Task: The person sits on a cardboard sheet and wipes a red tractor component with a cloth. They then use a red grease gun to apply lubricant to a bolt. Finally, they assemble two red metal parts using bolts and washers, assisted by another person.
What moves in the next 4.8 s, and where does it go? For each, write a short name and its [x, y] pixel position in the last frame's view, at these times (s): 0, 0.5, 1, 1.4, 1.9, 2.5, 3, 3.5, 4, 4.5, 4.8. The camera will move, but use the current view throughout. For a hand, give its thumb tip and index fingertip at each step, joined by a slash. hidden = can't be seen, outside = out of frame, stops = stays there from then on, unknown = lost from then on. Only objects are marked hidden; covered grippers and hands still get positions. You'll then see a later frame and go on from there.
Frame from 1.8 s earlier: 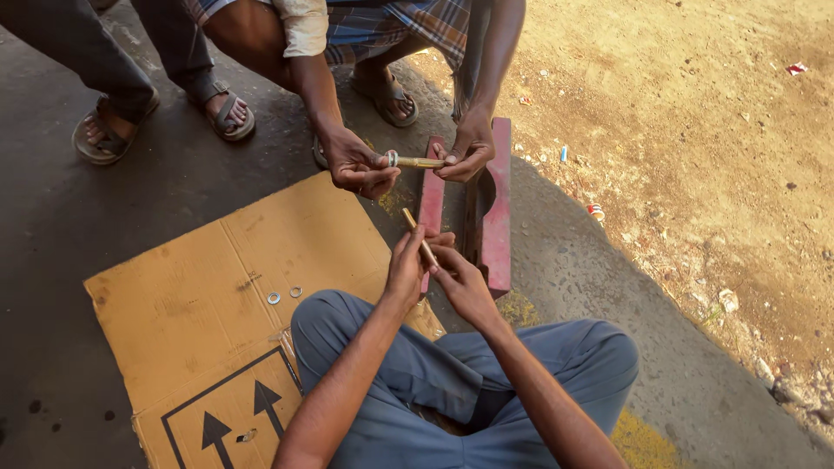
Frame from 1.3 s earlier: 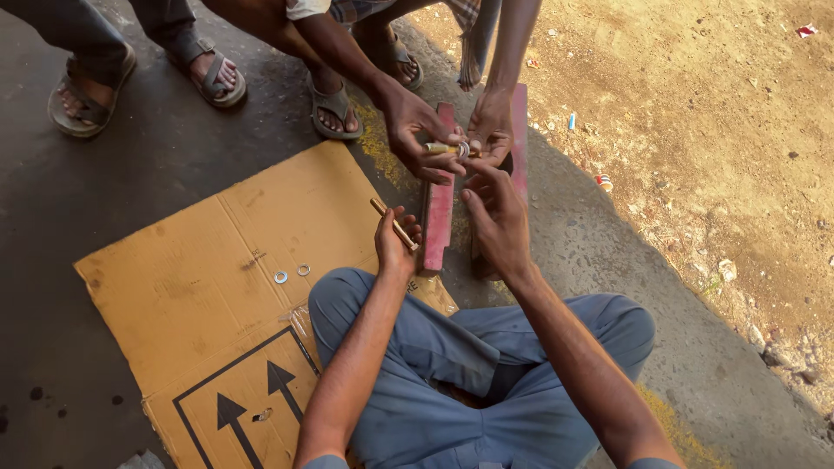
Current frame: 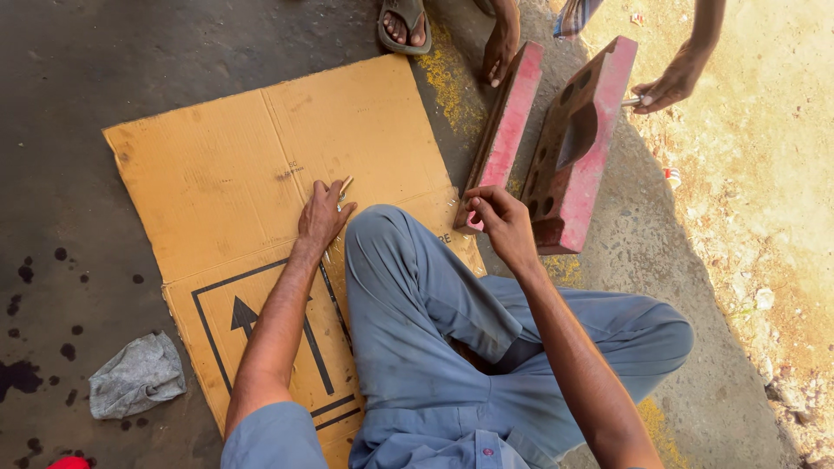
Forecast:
long brass-coloured bolt: [341, 190] [315, 191] [376, 121] [501, 166] [504, 188] [548, 164] [563, 208] [560, 207] [499, 190] [490, 181] [489, 178]
small metal washers: hidden hidden [418, 123] [466, 159] [544, 169] [601, 139] hidden hidden hidden hidden hidden
narrow red metal plate: [503, 134] [503, 134] [503, 134] [503, 134] [503, 134] [503, 134] [485, 114] [486, 115] [492, 109] [493, 104] [489, 100]
thick red metal block with curved notch: [580, 146] [580, 146] [580, 146] [580, 146] [580, 146] [580, 146] [580, 146] [580, 146] [575, 103] [597, 100] [600, 99]
left hand: [350, 207]/[338, 188] [310, 204]/[304, 194] [383, 119]/[389, 105] [444, 136]/[454, 123] [494, 146]/[501, 114] [526, 140]/[523, 111] [467, 215]/[435, 174] [475, 211]/[453, 192] [479, 212]/[455, 188] [471, 202]/[444, 177] [472, 193]/[447, 176]
right hand: [475, 200]/[468, 198] [474, 184]/[466, 181] [442, 174]/[443, 155] [514, 195]/[507, 205] [529, 202]/[506, 209] [571, 193]/[561, 185] [569, 202]/[569, 208] [561, 198]/[560, 205] [540, 198]/[540, 192] [534, 187]/[531, 181] [531, 187]/[532, 179]

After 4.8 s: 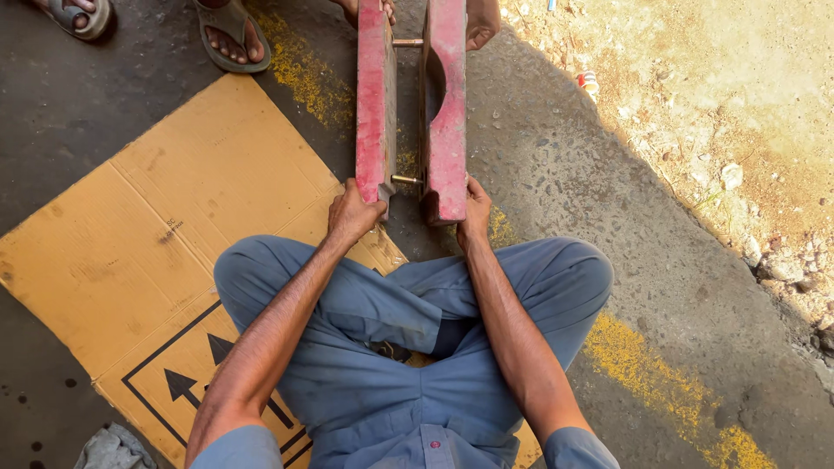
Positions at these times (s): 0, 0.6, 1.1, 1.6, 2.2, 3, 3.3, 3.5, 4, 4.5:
narrow red metal plate: [374, 99] [384, 111] [407, 107] [428, 100] [424, 100] [426, 116] [416, 105] [416, 108] [417, 95] [422, 100]
left hand: [382, 205]/[355, 188] [390, 220]/[367, 202] [411, 223]/[384, 190] [419, 211]/[410, 193] [424, 225]/[401, 185] [409, 209]/[406, 178] [408, 209]/[399, 176] [406, 215]/[399, 180] [403, 206]/[397, 178] [397, 196]/[395, 181]
right hand: [454, 183]/[456, 172] [462, 183]/[461, 170] [456, 193]/[455, 177] [483, 188]/[474, 180] [478, 193]/[470, 185] [462, 179]/[450, 174] [466, 180]/[453, 174] [465, 187]/[456, 181] stops

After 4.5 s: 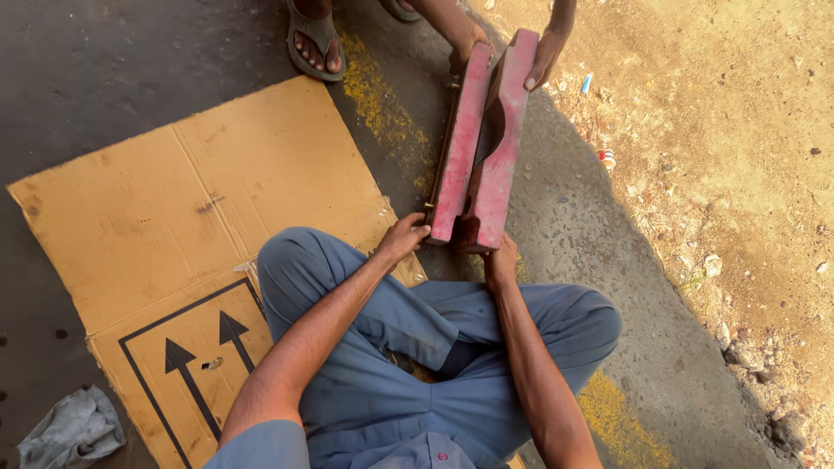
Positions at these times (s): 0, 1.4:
long brass-coloured bolt: [429, 206] [395, 187]
narrow red metal plate: [459, 143] [419, 127]
thick red metal block with curved notch: [499, 146] [460, 127]
left hand: [426, 228]/[423, 215] [395, 195]/[389, 191]
right hand: [493, 230]/[483, 226] [463, 199]/[451, 194]

